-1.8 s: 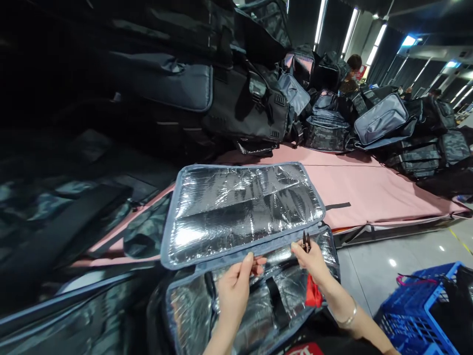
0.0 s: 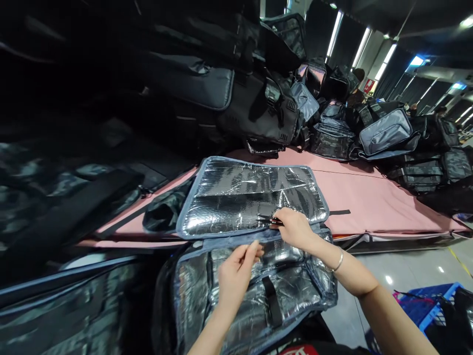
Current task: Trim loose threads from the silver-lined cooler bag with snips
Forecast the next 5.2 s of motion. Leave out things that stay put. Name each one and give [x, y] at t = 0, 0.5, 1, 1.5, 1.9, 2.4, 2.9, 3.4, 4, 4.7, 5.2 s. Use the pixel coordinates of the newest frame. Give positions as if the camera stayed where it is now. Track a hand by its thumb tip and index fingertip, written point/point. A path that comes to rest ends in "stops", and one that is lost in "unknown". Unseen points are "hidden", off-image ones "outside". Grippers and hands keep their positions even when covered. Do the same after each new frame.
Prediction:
silver-lined cooler bag: [255, 251] [251, 250] [250, 248] [250, 247] [250, 245] [248, 243] [246, 241] [250, 242] [256, 245] [263, 256] [265, 255]
red-handled thread snips: [276, 221] [273, 216] [290, 219] [294, 219] [290, 222] [272, 219] [260, 223] [262, 218] [287, 229] [260, 277] [259, 277]
left hand: [257, 246]/[260, 250] [263, 231]/[264, 233] [261, 231]/[263, 236] [260, 232]/[262, 235] [250, 224]/[251, 227] [237, 218]/[240, 224] [236, 217]/[238, 223] [221, 226]/[223, 229] [201, 266]/[202, 249] [220, 293]/[220, 280] [226, 264]/[225, 263]
right hand: [275, 225]/[273, 223] [265, 220]/[267, 219] [283, 222]/[281, 217] [279, 223]/[280, 223] [272, 225]/[274, 216] [261, 221]/[264, 216] [251, 223]/[254, 222] [253, 222]/[256, 214] [276, 218]/[275, 221] [244, 257]/[255, 264] [241, 258]/[251, 266]

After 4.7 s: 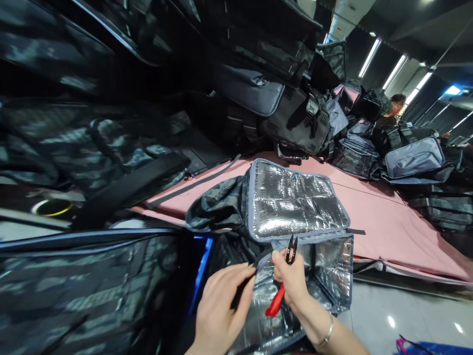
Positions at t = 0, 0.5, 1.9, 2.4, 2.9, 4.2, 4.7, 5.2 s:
silver-lined cooler bag: [290, 256] [291, 256] [286, 251] [286, 250] [287, 244] [301, 214] [301, 224] [301, 234]
red-handled thread snips: [285, 276] [283, 276] [276, 250] [290, 236] [310, 221] [312, 237] stops
left hand: [250, 281]/[253, 269] [258, 255]/[255, 254] [252, 237]/[251, 240] [249, 234]/[249, 238] [249, 234]/[249, 243] unknown
right hand: [275, 252]/[279, 262] [273, 253]/[275, 263] [269, 251]/[270, 247] [282, 231]/[278, 232] [310, 221]/[299, 216] [310, 236]/[305, 229] unknown

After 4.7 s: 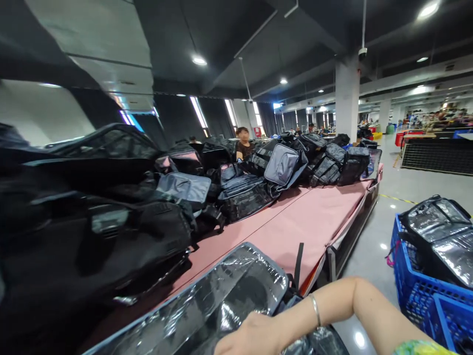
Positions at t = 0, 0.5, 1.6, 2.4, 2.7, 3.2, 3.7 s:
red-handled thread snips: outside outside [237, 346] [246, 342] [248, 329] [247, 326] outside

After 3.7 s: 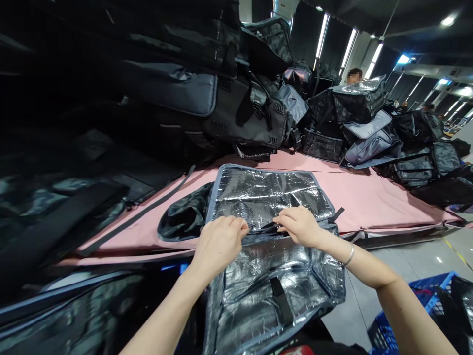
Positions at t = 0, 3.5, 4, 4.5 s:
silver-lined cooler bag: [271, 251] hidden hidden [280, 231]
red-handled thread snips: [285, 226] hidden hidden [316, 263]

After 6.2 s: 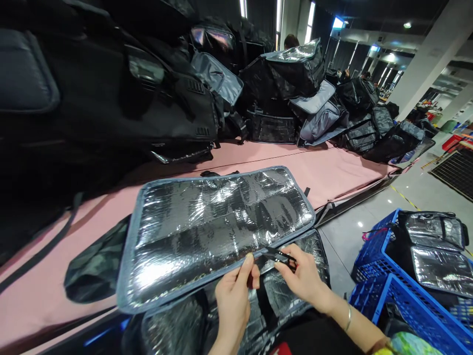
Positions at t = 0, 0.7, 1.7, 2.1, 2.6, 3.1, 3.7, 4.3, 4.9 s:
silver-lined cooler bag: [225, 268] [224, 269] [225, 266] [235, 267] [239, 261] [239, 259] [237, 262] stops
red-handled thread snips: [287, 259] [288, 259] [285, 243] [281, 241] [283, 228] [282, 226] [280, 227] [280, 225] [273, 223]
left hand: [255, 256]/[256, 278] [253, 257]/[255, 278] [254, 257]/[255, 275] [252, 255]/[259, 262] [251, 242]/[252, 240] [253, 238]/[253, 238] [249, 234]/[249, 240] stops
right hand: [278, 266]/[278, 258] [282, 264]/[283, 258] [282, 248]/[278, 238] [288, 237]/[273, 239] [271, 232]/[273, 232] [270, 231]/[273, 230] [274, 230]/[271, 228] [273, 230]/[272, 230] [264, 231]/[262, 227]

